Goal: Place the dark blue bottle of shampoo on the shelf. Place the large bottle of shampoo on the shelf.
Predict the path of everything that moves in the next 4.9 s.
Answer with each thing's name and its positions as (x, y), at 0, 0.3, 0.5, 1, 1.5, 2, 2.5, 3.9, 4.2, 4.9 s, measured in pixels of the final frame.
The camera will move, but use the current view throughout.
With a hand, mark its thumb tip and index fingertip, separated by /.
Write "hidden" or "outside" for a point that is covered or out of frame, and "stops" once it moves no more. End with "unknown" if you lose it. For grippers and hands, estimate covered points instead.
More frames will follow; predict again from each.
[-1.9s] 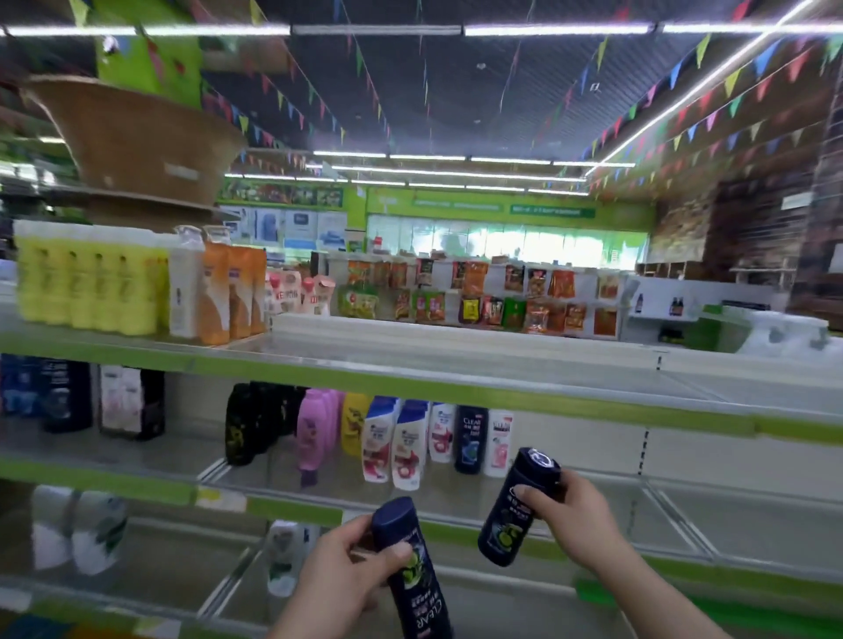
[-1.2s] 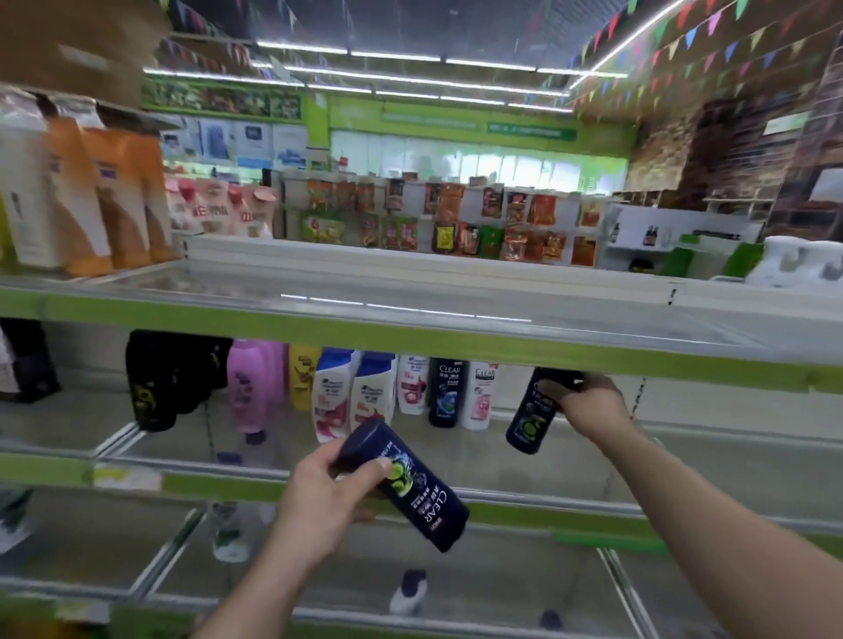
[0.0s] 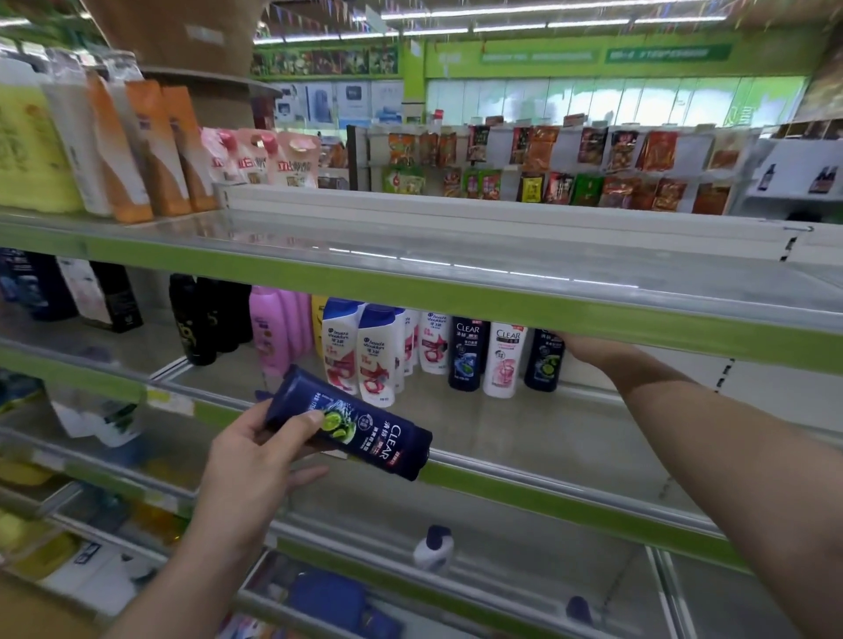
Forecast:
dark blue Clear shampoo bottle: (350, 423) (357, 417) (381, 407) (506, 412) (554, 409) (581, 382) (555, 375) (537, 369) stops
left hand: (314, 414)/(314, 399) (319, 412)/(316, 399) (342, 412)/(336, 400) (480, 444)/(475, 421) (542, 491)/(506, 434) (465, 516)/(452, 479) (416, 532)/(413, 495) outside outside outside

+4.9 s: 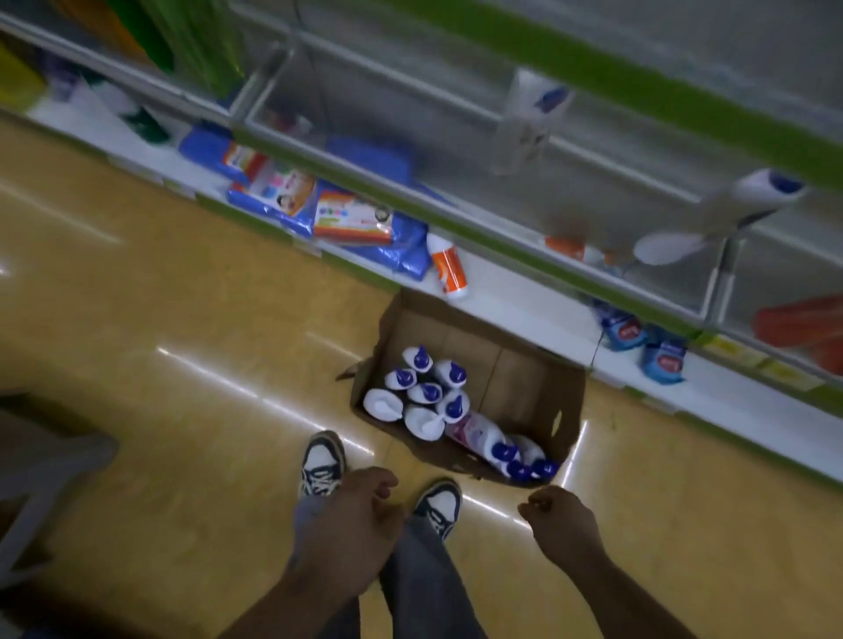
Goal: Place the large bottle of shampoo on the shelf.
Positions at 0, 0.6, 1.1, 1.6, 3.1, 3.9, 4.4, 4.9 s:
left hand: (402, 509)/(401, 485) (410, 505)/(412, 490) (396, 517)/(398, 500) (382, 534)/(387, 509) unknown
right hand: (518, 503)/(527, 498) (496, 465)/(515, 447) (471, 440)/(477, 452) (497, 436)/(504, 445) unknown

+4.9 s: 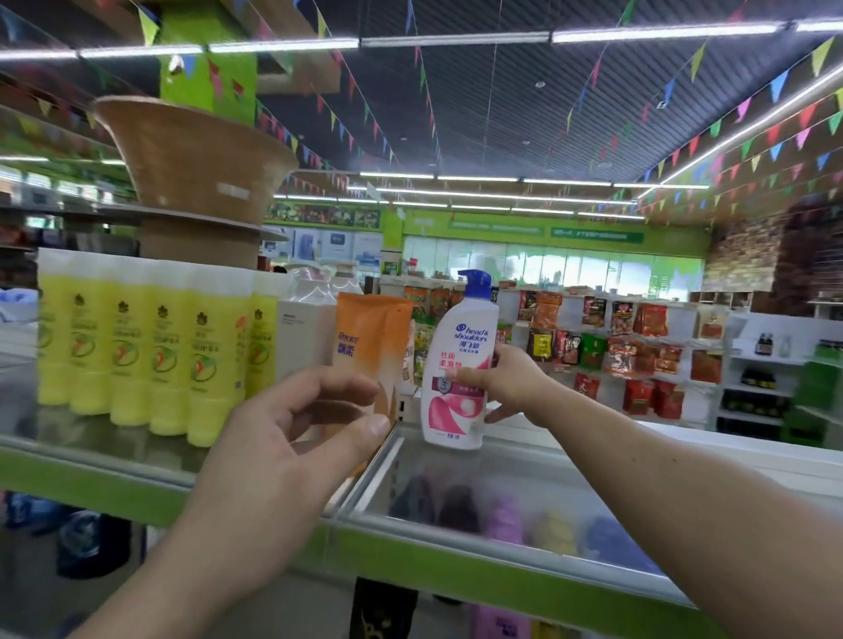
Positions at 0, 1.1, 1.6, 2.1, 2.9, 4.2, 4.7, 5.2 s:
left hand: (388, 435)/(385, 398) outside unknown
right hand: (448, 376)/(460, 367) (522, 451)/(528, 431) unknown

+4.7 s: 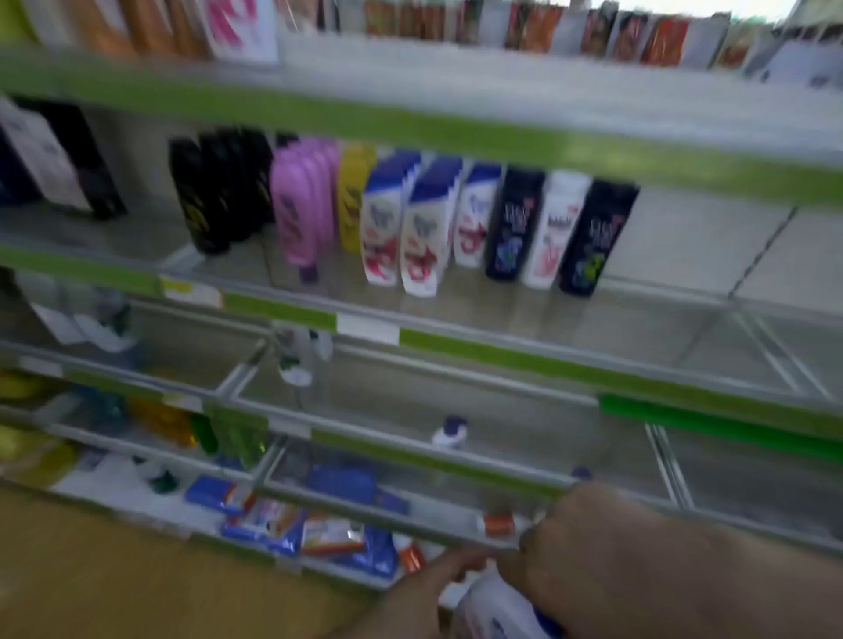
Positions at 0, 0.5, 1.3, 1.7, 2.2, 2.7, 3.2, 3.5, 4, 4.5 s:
smaller white Head & Shoulders pump bottle with red sticker: outside (411, 417) outside outside outside outside outside stops

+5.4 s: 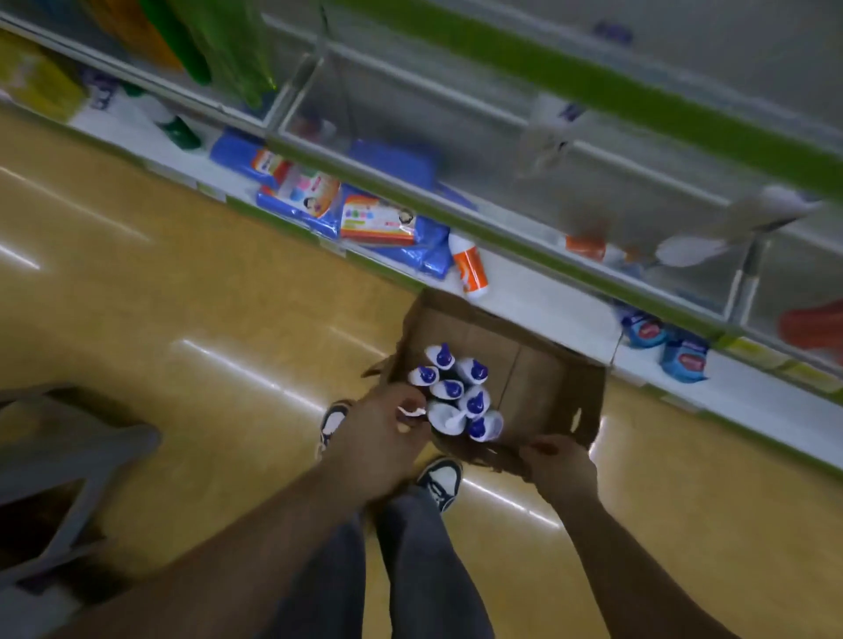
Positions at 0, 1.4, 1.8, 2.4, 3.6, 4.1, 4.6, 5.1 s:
large white Head & Shoulders pump bottle: (474, 402) (491, 387) (587, 411) hidden hidden hidden hidden hidden
right hand: (527, 451)/(522, 459) (507, 411)/(523, 406) (583, 430)/(602, 406) unknown

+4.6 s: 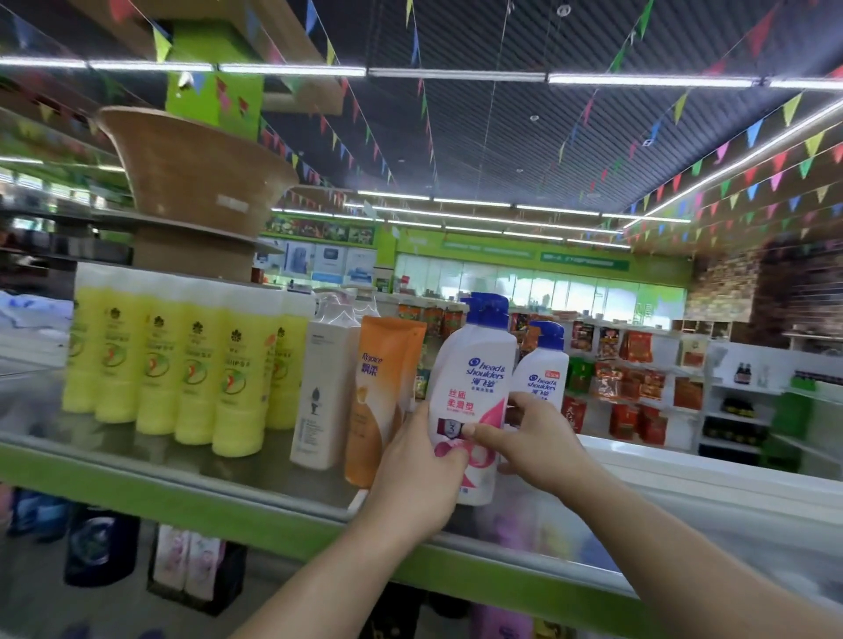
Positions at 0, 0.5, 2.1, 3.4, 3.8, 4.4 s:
large white Head & Shoulders pump bottle: (469, 406) (465, 401) (798, 561) stops
left hand: (463, 441)/(461, 403) (459, 444)/(447, 394) outside unknown

